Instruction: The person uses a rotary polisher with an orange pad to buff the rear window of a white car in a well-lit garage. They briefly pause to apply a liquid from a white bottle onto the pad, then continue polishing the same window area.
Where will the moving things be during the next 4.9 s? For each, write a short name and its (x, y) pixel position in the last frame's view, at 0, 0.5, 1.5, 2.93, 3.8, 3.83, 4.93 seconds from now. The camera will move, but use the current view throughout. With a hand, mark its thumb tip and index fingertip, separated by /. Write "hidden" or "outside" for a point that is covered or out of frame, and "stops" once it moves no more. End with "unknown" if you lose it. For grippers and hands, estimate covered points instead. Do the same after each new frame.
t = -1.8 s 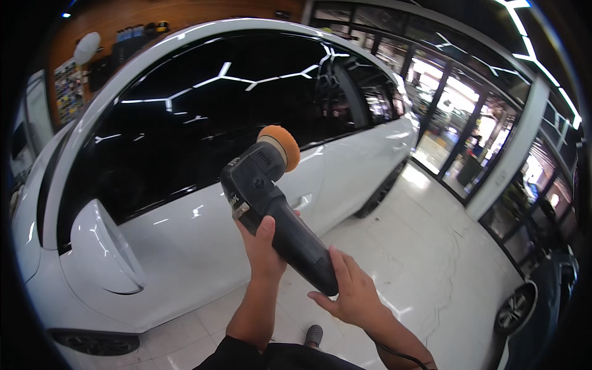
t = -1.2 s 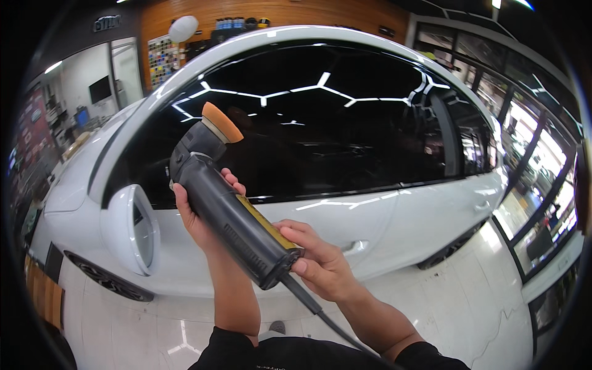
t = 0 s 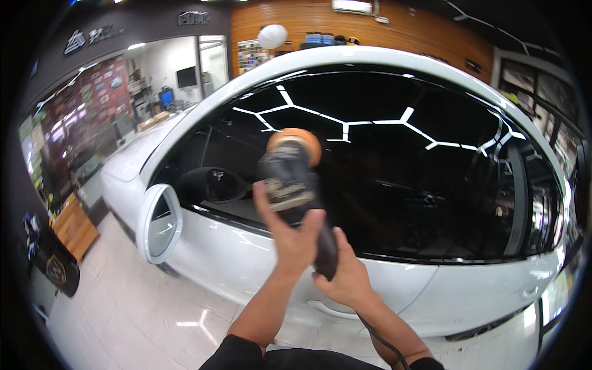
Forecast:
black corded polisher with orange pad: (301, 202) (251, 194) (447, 187) (229, 217) (207, 169) (208, 169) (261, 147)
left hand: (319, 210)/(257, 184) (256, 207)/(212, 171) (474, 198)/(479, 157) (221, 224)/(204, 199) (194, 157)/(184, 137) (195, 157)/(185, 137) (261, 127)/(246, 96)
right hand: (319, 275)/(340, 228) (282, 257)/(297, 211) (425, 251)/(452, 228) (264, 267)/(264, 224) (227, 222)/(234, 177) (227, 222)/(234, 178) (271, 211)/(299, 167)

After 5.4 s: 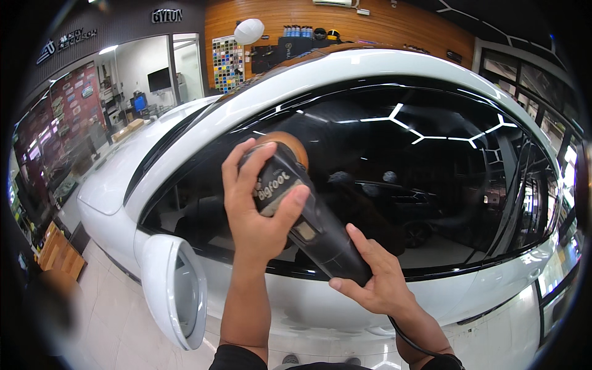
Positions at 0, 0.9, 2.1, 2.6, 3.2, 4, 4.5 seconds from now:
black corded polisher with orange pad: (307, 213) (416, 186) (528, 183) (495, 243) (449, 223) (470, 217) (345, 255)
left hand: (310, 190)/(278, 146) (430, 161)/(416, 112) (538, 160)/(535, 134) (510, 245)/(517, 217) (469, 216)/(465, 174) (490, 215)/(496, 175) (352, 256)/(314, 216)
right hand: (335, 285)/(354, 222) (408, 262)/(432, 203) (516, 228)/(519, 195) (486, 293)/(501, 254) (444, 286)/(461, 236) (457, 280)/(471, 238) (366, 306)/(379, 257)

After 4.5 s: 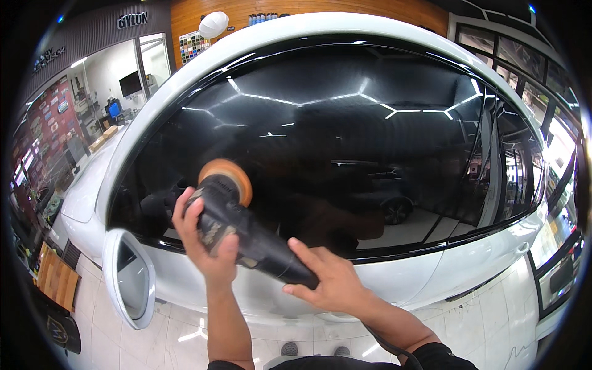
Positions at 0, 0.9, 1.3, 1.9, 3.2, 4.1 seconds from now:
black corded polisher with orange pad: (245, 236) (272, 252) (361, 251) (435, 245) (412, 261) (266, 268)
left hand: (240, 237)/(200, 198) (272, 270)/(238, 230) (380, 263)/(350, 225) (457, 256)/(446, 228) (436, 277)/(405, 255) (255, 286)/(213, 260)
right hand: (289, 290)/(296, 238) (311, 303)/(317, 257) (383, 298)/(394, 252) (446, 285)/(454, 245) (444, 284)/(443, 249) (327, 297)/(310, 253)

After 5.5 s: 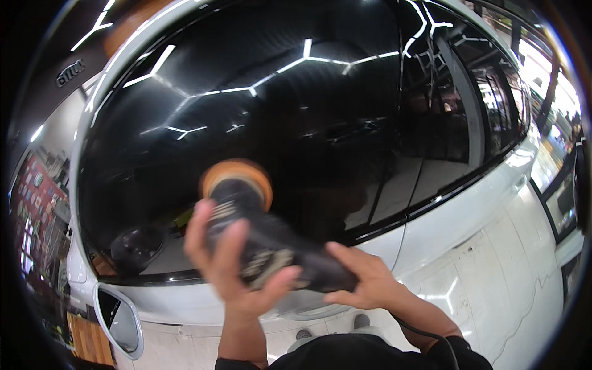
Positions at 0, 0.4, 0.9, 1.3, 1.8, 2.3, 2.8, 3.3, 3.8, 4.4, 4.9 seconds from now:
black corded polisher with orange pad: (268, 242) (326, 202) (381, 196) (388, 213) (394, 209) (395, 195) (404, 150) (411, 151) (380, 239) (338, 264) (245, 285)
left hand: (299, 269)/(238, 217) (371, 234)/(320, 150) (412, 214)/(378, 149) (417, 218)/(394, 167) (420, 208)/(404, 153) (423, 195)/(412, 140) (432, 149)/(413, 79) (438, 149)/(423, 80) (409, 256)/(370, 230) (363, 287)/(298, 274) (236, 308)/(190, 287)
right hand: (326, 302)/(331, 241) (352, 287)/(366, 223) (404, 268)/(414, 205) (408, 272)/(415, 210) (411, 269)/(415, 208) (411, 258)/(415, 200) (414, 233)/(413, 173) (421, 228)/(421, 167) (416, 272)/(414, 224) (398, 283)/(382, 241) (311, 306)/(289, 263)

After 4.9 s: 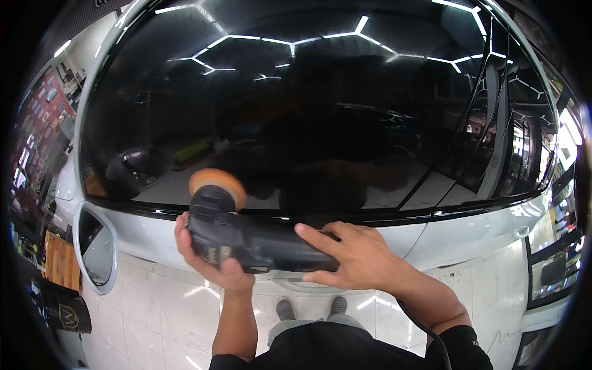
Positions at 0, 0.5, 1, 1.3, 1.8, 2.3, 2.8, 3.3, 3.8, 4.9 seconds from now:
black corded polisher with orange pad: (250, 238) (405, 197) (383, 155) (440, 149) (332, 130) (405, 84) (468, 61) (506, 81) (510, 90) (475, 136)
left hand: (234, 262)/(186, 225) (430, 226)/(436, 163) (416, 165)/(405, 62) (472, 152)/(475, 62) (364, 112)/(291, 9) (442, 57)/outside outside (522, 31)/outside (526, 41)/outside (504, 120)/(494, 42)
right hand: (311, 279)/(303, 226) (397, 278)/(417, 224) (385, 258)/(408, 196) (417, 244)/(437, 190) (361, 247)/(384, 173) (394, 211)/(418, 136) (445, 190)/(460, 106) (483, 188)/(491, 120) (487, 187)/(496, 123) (442, 237)/(459, 180)

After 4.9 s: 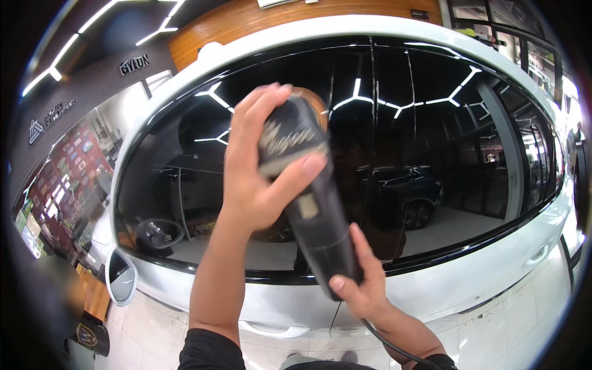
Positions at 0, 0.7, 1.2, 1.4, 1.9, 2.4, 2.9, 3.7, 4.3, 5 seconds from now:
black corded polisher with orange pad: (308, 190) (224, 171) (139, 201) (167, 187) (131, 222) (174, 204) (155, 227) (134, 237) (126, 231) (141, 252)
left hand: (315, 165)/(284, 96) (208, 126)/(188, 84) (124, 181)/(119, 159) (152, 158)/(140, 123) (119, 210)/(112, 192) (160, 191)/(139, 157) (151, 226)/(130, 198) (137, 243)/(126, 235) (125, 228)/(115, 220) (137, 259)/(134, 251)
right hand: (328, 285)/(347, 229) (249, 240)/(278, 185) (165, 247)/(174, 209) (177, 244)/(210, 206) (156, 260)/(159, 229) (197, 253)/(217, 218) (167, 258)/(178, 215) (145, 256)/(135, 223) (138, 246)/(126, 211) (154, 268)/(144, 241)

